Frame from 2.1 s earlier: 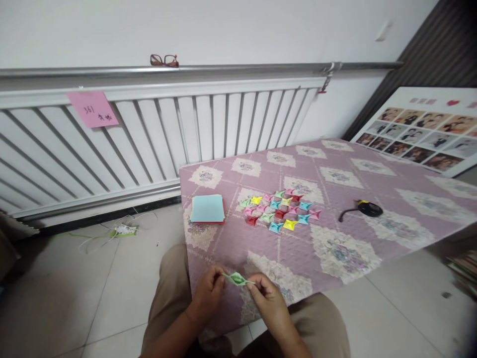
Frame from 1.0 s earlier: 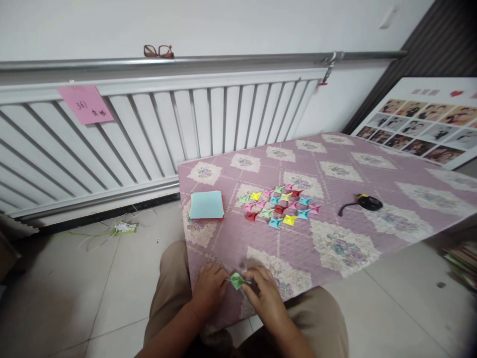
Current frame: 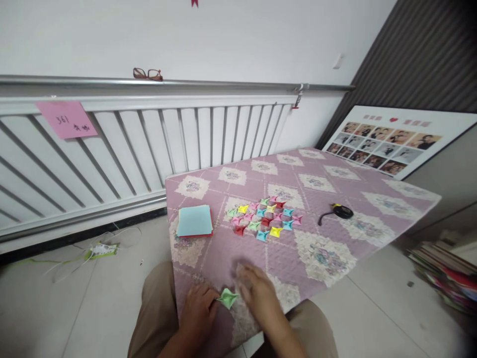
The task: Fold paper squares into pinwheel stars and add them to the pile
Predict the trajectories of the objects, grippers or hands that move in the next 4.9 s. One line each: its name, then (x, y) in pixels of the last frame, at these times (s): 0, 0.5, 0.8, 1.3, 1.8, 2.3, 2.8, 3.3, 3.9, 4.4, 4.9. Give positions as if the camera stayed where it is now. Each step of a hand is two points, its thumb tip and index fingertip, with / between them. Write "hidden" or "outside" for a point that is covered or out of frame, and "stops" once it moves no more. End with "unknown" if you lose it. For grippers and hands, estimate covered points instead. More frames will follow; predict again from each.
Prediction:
light green paper star: (228, 297) (247, 246) (249, 241) (249, 241) (249, 241) (249, 241) (245, 242) (246, 243) (249, 240) stops
left hand: (214, 299)/(220, 302) (237, 250)/(240, 252) (241, 244)/(242, 245) (239, 249)/(241, 244) (229, 260)/(234, 255) (243, 244)/(243, 243) (242, 244)/(242, 245) (242, 244)/(242, 245) (242, 244)/(242, 245) (241, 244)/(242, 244) (227, 248)/(232, 248)
right hand: (244, 284)/(238, 276) (267, 270)/(263, 265) (268, 270)/(263, 264) (268, 269)/(264, 265) (266, 268)/(263, 263) (256, 242)/(252, 239) (250, 237)/(247, 240) (251, 238)/(245, 240) (270, 263)/(268, 260) stops

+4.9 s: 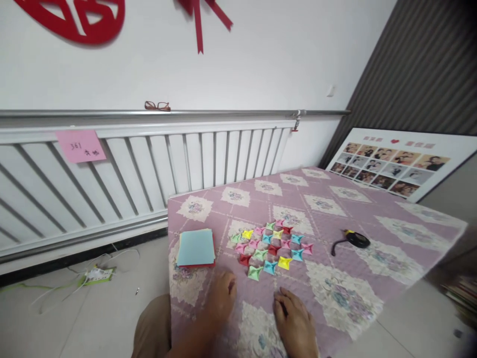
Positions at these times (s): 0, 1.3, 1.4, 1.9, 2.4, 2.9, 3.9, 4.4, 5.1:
light blue paper sheet: (196, 247) (197, 244) (198, 245) (197, 244) (198, 245) (212, 268) (231, 357) (229, 351) (230, 343)
left hand: (229, 282)/(235, 281) (195, 253)/(195, 258) (196, 253)/(194, 258) (198, 248)/(194, 256) (197, 254)/(195, 248) (202, 287)/(204, 288) outside outside (206, 339)/(200, 350)
right hand: (278, 302)/(275, 297) (278, 301)/(276, 298) (278, 301)/(276, 298) (277, 300)/(275, 297) (278, 300)/(275, 297) (278, 300)/(275, 297) outside/(247, 357) outside (251, 352)/(257, 335)

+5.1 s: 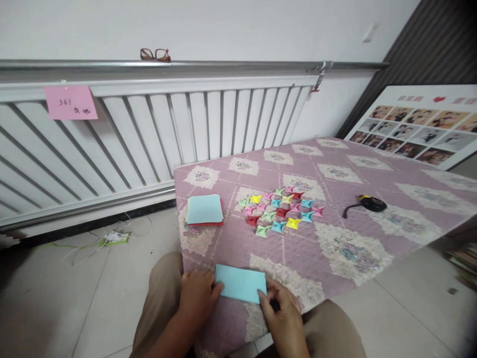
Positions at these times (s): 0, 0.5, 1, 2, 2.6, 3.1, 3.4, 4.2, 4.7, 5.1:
left hand: (218, 282)/(213, 289) (217, 280)/(213, 289) (218, 278)/(214, 286) (218, 280)/(213, 288) (230, 295)/(243, 290) (237, 302)/(248, 300) (234, 301)/(245, 299) (203, 298)/(218, 295) (205, 301)/(217, 295) (203, 297)/(217, 295)
right hand: (261, 291)/(266, 280) (260, 289)/(264, 285) (261, 286)/(261, 290) (261, 286)/(261, 290) (261, 287)/(261, 290) (262, 293)/(259, 287) (250, 311)/(243, 296) (268, 321)/(263, 304) (216, 324)/(213, 297) (259, 312)/(257, 294)

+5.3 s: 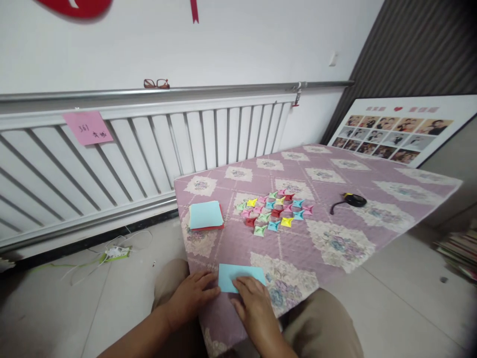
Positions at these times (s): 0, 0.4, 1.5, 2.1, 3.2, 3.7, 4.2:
light blue paper sheet: (241, 276) (240, 276) (240, 299) (237, 288) stops
left hand: (207, 295)/(219, 291) (212, 292)/(221, 282) (223, 306)/(232, 298) (225, 301)/(224, 307) (227, 292)/(223, 299) (227, 291)/(224, 299) (227, 287)/(223, 296)
right hand: (238, 296)/(233, 283) (239, 291)/(234, 284) (255, 305)/(245, 302) (252, 300)/(249, 302) (247, 288)/(252, 299) stops

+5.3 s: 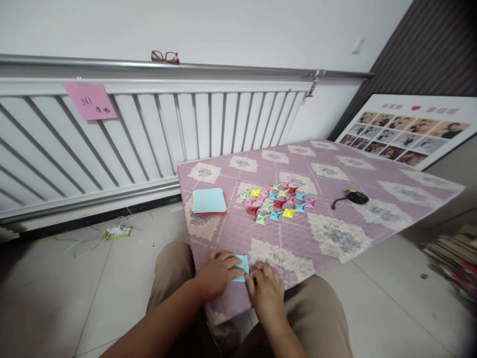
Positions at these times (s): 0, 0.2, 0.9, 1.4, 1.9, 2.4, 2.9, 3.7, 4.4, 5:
left hand: (236, 278)/(247, 273) (237, 279)/(247, 275) (232, 276)/(245, 270) (230, 274)/(245, 266) (234, 276)/(245, 268) (235, 277)/(245, 272) (234, 276)/(244, 272) (231, 278)/(240, 261) unknown
right hand: (249, 274)/(251, 280) (252, 274)/(253, 279) (258, 274)/(258, 274) (252, 274)/(252, 268) (252, 279)/(250, 271) (252, 279)/(245, 278) (249, 298)/(243, 282) (236, 307)/(238, 282) (240, 306)/(243, 281) (229, 303)/(227, 269)

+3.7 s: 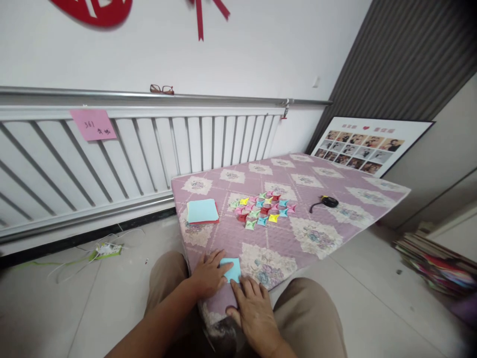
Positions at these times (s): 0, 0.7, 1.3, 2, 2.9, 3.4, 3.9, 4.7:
right hand: (230, 305)/(230, 282) (233, 307)/(235, 282) (223, 304)/(220, 272) (243, 280)/(244, 260) (238, 274)/(239, 260) (238, 278)/(239, 280) (238, 293)/(228, 281) (232, 291)/(232, 295)

